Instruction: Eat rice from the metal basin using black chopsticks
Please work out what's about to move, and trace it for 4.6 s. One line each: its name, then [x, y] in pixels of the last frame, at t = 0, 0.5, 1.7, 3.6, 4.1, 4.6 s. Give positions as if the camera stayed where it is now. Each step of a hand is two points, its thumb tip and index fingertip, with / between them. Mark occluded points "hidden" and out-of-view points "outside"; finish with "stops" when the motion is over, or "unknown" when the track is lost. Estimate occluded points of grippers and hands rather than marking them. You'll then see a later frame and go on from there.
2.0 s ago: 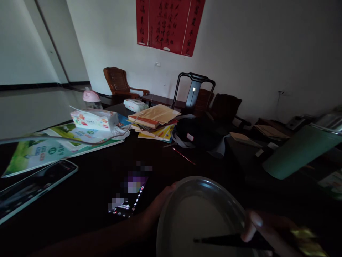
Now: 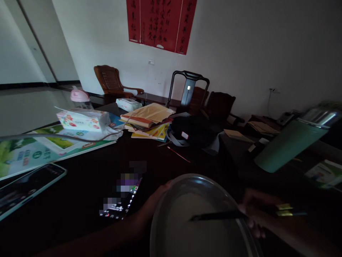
black chopsticks with gold bands: [243, 214] [251, 223] [257, 225] [257, 244] hidden hidden
right hand: [232, 209]/[250, 221] [236, 210]/[255, 225] [245, 215]/[262, 234] [244, 218]/[256, 240] unknown

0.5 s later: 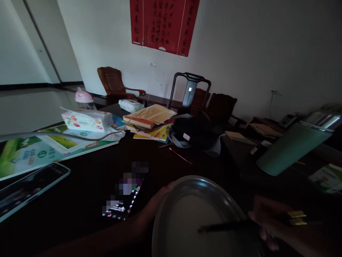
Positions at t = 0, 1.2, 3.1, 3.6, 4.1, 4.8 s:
black chopsticks with gold bands: [251, 224] [257, 226] [258, 246] hidden hidden [238, 211]
left hand: [175, 184]/[188, 186] [174, 184]/[186, 187] [176, 183]/[189, 185] [178, 184]/[189, 188] [176, 184]/[187, 189] [177, 183]/[181, 193]
right hand: [237, 211]/[255, 227] [246, 216]/[262, 235] [245, 219]/[257, 242] unknown

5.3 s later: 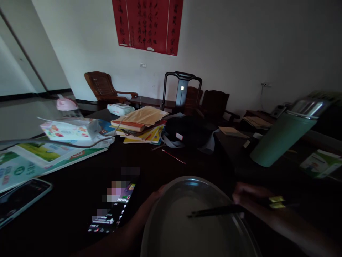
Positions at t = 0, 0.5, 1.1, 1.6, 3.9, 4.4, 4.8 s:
black chopsticks with gold bands: [238, 208] [230, 222] [229, 220] [230, 214] [221, 231] [218, 224] [233, 232]
left hand: [166, 188]/[180, 191] [166, 187]/[180, 192] [165, 188]/[176, 194] [166, 189]/[179, 190] [164, 190]/[178, 192] [158, 202]/[171, 192] [157, 222]/[165, 197]
right hand: [228, 199]/[237, 216] [225, 209]/[233, 222] [226, 207]/[230, 220] [227, 200]/[226, 207] [213, 213]/[225, 230] [212, 210]/[219, 224] [219, 214]/[232, 224]

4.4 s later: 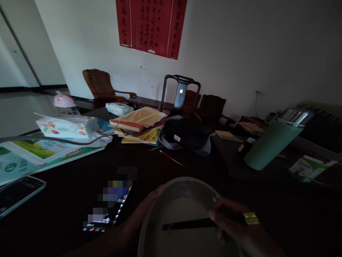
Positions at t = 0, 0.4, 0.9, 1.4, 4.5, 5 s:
black chopsticks with gold bands: [213, 223] [227, 231] [222, 231] [217, 229] [241, 216] [238, 220]
left hand: [156, 201]/[168, 192] [154, 221]/[162, 197] [158, 218]/[168, 199] [163, 191]/[178, 188] [167, 190]/[173, 199] [164, 193]/[171, 191]
right hand: [208, 210]/[214, 223] [214, 213]/[226, 224] [216, 212]/[227, 221] [214, 211]/[224, 221] [235, 209]/[243, 223] [232, 213]/[240, 229]

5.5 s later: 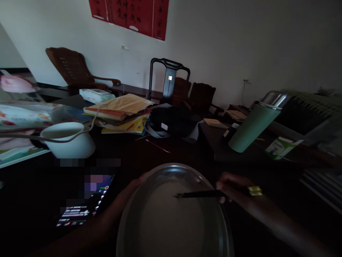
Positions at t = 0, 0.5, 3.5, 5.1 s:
black chopsticks with gold bands: [220, 193] [221, 195] [210, 223] [225, 200]
right hand: [214, 186]/[220, 199] [214, 188]/[222, 202] [209, 196]/[209, 214] [217, 177]/[222, 202]

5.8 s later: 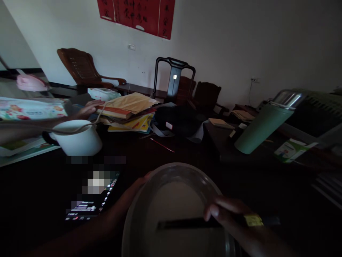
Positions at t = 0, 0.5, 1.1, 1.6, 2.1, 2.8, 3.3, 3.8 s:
black chopsticks with gold bands: [215, 223] [212, 219] [215, 202] [203, 187] [200, 191] [220, 215] [207, 214] [201, 201]
left hand: [150, 175]/[162, 172] [150, 175]/[162, 174] [151, 175]/[164, 175] [152, 175]/[165, 178] [155, 175]/[161, 170] [154, 177]/[160, 173] [156, 178]/[161, 173] [152, 172]/[159, 177]
right hand: [214, 203]/[211, 210] [210, 203]/[206, 214] [213, 200]/[209, 193] [199, 175]/[201, 189] [199, 182]/[198, 195] [214, 193]/[214, 214] [209, 198]/[208, 215] [205, 191]/[204, 204]

